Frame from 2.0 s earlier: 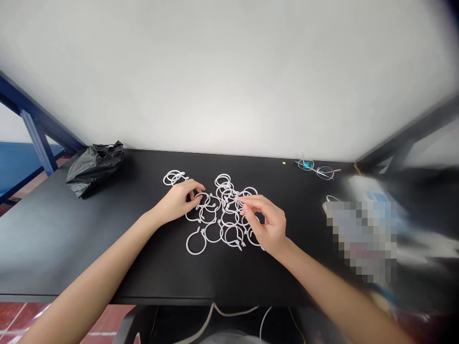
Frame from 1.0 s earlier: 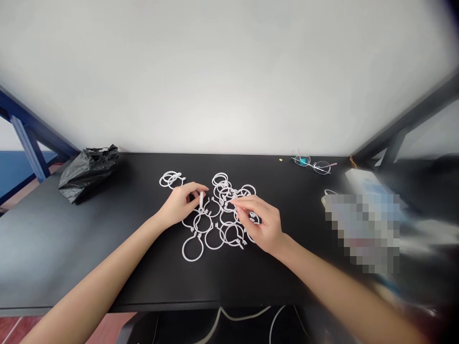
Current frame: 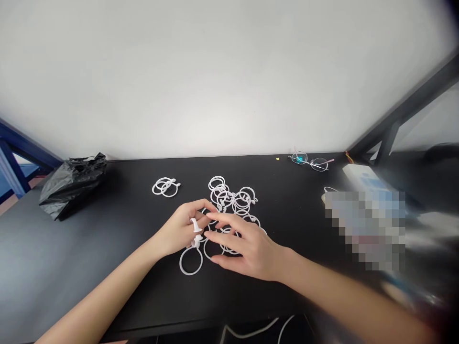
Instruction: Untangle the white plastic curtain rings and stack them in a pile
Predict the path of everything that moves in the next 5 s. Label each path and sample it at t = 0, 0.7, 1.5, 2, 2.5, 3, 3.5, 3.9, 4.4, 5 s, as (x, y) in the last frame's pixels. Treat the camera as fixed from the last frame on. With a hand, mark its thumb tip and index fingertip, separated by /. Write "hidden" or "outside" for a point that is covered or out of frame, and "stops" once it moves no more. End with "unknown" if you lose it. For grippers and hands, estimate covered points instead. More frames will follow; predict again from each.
white plastic curtain ring: (196, 227) (212, 226) (207, 231) (201, 243) (201, 242) (182, 191) (177, 190) stops
white plastic curtain ring: (186, 226) (186, 226) (186, 226) (186, 226) (186, 226) (186, 226) (186, 226) (187, 225) (192, 211) (214, 221)
left hand: (213, 219)/(215, 219) (215, 224)/(219, 236) (213, 256)/(223, 220) (215, 242)/(216, 233) (215, 236)/(215, 234) (197, 196)/(187, 187) (187, 193)/(182, 181) (187, 222)/(196, 218) (195, 205)/(189, 202) (211, 211)/(213, 210)
right hand: (215, 256)/(206, 236) (223, 240)/(218, 218) (228, 232)/(223, 232) (229, 244)/(217, 238) (230, 242)/(216, 242) (241, 212)/(233, 210) (246, 207)/(239, 203) (246, 207)/(238, 203) (247, 205)/(240, 202) (229, 225)/(225, 221)

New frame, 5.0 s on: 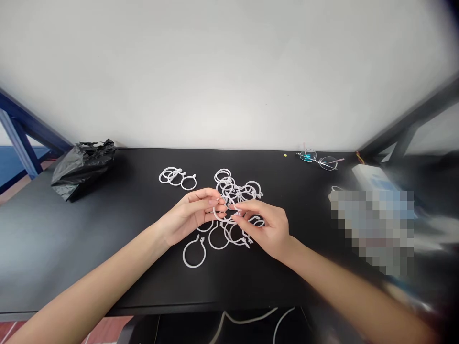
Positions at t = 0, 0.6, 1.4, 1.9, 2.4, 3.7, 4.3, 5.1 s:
white plastic curtain ring: (224, 210) (222, 218) (219, 213) (219, 213) (186, 176) (191, 180) stops
white plastic curtain ring: (204, 223) (204, 223) (204, 223) (204, 223) (204, 223) (204, 223) (201, 217) (200, 241)
white plastic curtain ring: (194, 253) (194, 253) (194, 253) (194, 253) (194, 253) (194, 253) (194, 253) (211, 234)
left hand: (220, 201)/(222, 200) (235, 235)/(235, 211) (229, 221)/(228, 207) (229, 221)/(229, 210) (198, 181)/(192, 171) (185, 241)/(196, 226) (190, 229)/(197, 232) (202, 253)/(197, 257)
right hand: (237, 215)/(234, 211) (237, 224)/(233, 222) (239, 218)/(234, 219) (238, 217)/(233, 223) (247, 210)/(242, 202) (250, 210)/(240, 207) (254, 209)/(244, 207) (241, 225)/(230, 225)

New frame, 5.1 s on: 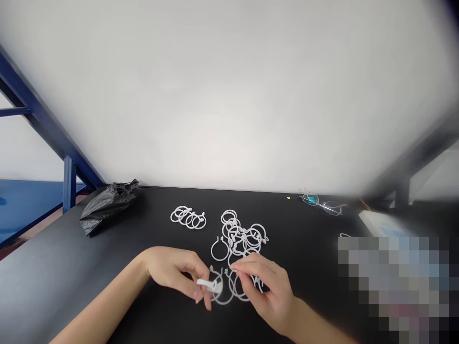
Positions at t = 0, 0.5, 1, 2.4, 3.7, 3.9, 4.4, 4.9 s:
white plastic curtain ring: (209, 285) (221, 254) (223, 260) (220, 266) (199, 228) (189, 221) stops
left hand: (205, 304)/(198, 309) (219, 256)/(221, 288) (224, 247)/(205, 275) (229, 269)/(227, 259) (210, 235)/(206, 224) (196, 225)/(191, 213) (196, 223)/(192, 213) (200, 223)/(200, 211)
right hand: (243, 273)/(232, 273) (242, 266)/(234, 257) (236, 268)/(229, 260) (236, 268)/(232, 268) (256, 250)/(257, 235) (260, 246)/(260, 234) (257, 247)/(255, 236) (257, 248)/(254, 239)

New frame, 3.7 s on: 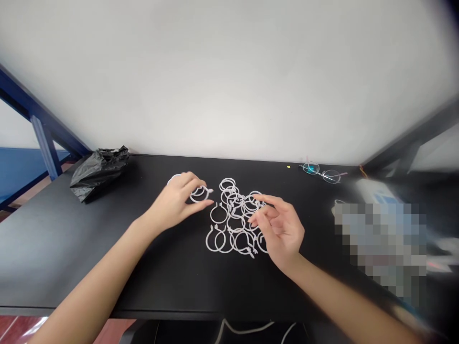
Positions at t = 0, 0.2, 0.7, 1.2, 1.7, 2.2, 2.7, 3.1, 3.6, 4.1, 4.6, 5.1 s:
white plastic curtain ring: (199, 194) (189, 188) (189, 187) (190, 187) stops
white plastic curtain ring: (219, 214) (219, 214) (219, 214) (219, 214) (219, 215) (217, 211) (229, 212) (229, 220) (230, 218) stops
left hand: (211, 201)/(206, 190) (197, 192)/(191, 181) (196, 190)/(192, 181) (200, 190)/(200, 178) (216, 209)/(219, 207) (216, 205)/(218, 208) (224, 214)/(237, 212) (237, 229)/(242, 211) (237, 227)/(240, 215) (232, 229)/(235, 206) stops
right hand: (259, 214)/(262, 200) (263, 211)/(264, 200) (260, 212)/(259, 202) (260, 213)/(257, 204) (257, 215)/(254, 206) (252, 216)/(247, 206) (242, 221)/(236, 213) (242, 220)/(242, 221) (246, 219)/(245, 218) (244, 222)/(241, 215) (246, 220)/(241, 218) (248, 222)/(241, 218)

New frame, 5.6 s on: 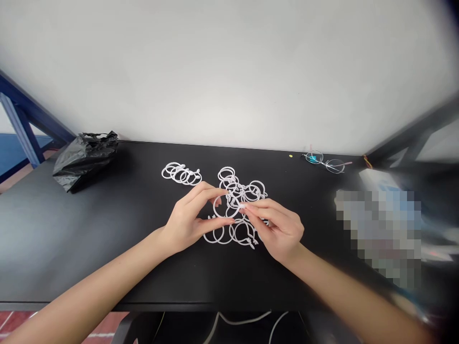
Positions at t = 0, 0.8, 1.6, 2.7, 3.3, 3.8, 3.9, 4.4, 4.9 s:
white plastic curtain ring: (226, 205) (214, 187) (195, 182) (196, 184) (196, 184) (196, 184) (196, 184) hidden hidden
white plastic curtain ring: (212, 232) (212, 232) (212, 232) (211, 217) (227, 227) (233, 207) (233, 208) (228, 203) (227, 205)
left hand: (234, 221)/(232, 195) (220, 195)/(215, 177) (198, 186)/(193, 177) (208, 209)/(214, 209) (230, 216)/(214, 217) (233, 225)/(233, 202) (232, 224)/(232, 202) (228, 217)/(227, 194) (226, 218)/(227, 196)
right hand: (248, 212)/(242, 210) (250, 205)/(243, 198) (251, 204)/(244, 202) (250, 206)/(241, 206) (236, 217)/(232, 216) (246, 207)/(245, 211) (246, 207)/(244, 209) (247, 208)/(244, 208) (246, 210)/(245, 212)

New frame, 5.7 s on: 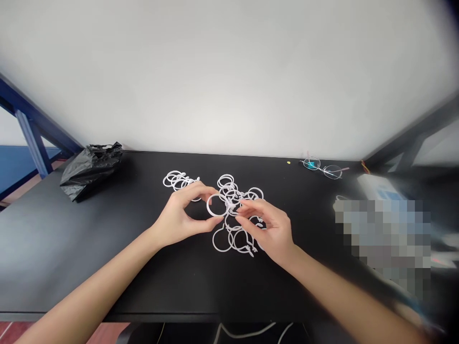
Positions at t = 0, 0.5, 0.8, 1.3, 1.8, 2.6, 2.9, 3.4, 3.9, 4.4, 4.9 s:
white plastic curtain ring: (217, 205) (199, 198) (199, 198) (199, 198) (199, 198) (199, 198) (199, 198) (199, 198) (199, 198) (199, 198) hidden
white plastic curtain ring: (222, 241) (222, 241) (222, 241) (222, 241) (222, 237) (222, 214) (224, 213) (221, 212) (220, 215) (220, 215) (196, 192)
left hand: (219, 215)/(219, 199) (187, 187)/(178, 180) (183, 194)/(174, 188) (197, 189)/(191, 188) (223, 253)/(217, 252) (216, 207)/(212, 222) (218, 210)/(226, 203) (225, 221)/(229, 205) (224, 221)/(227, 208) (227, 223)/(228, 211) (206, 194)/(199, 184)
right hand: (240, 218)/(239, 203) (243, 216)/(239, 214) (243, 215)/(240, 215) (245, 215)/(240, 216) (245, 213)/(240, 216) (237, 222)/(234, 211) (238, 220)/(234, 218) (240, 219)/(232, 215) (242, 219)/(233, 217) (243, 219)/(233, 216) (243, 217)/(234, 211)

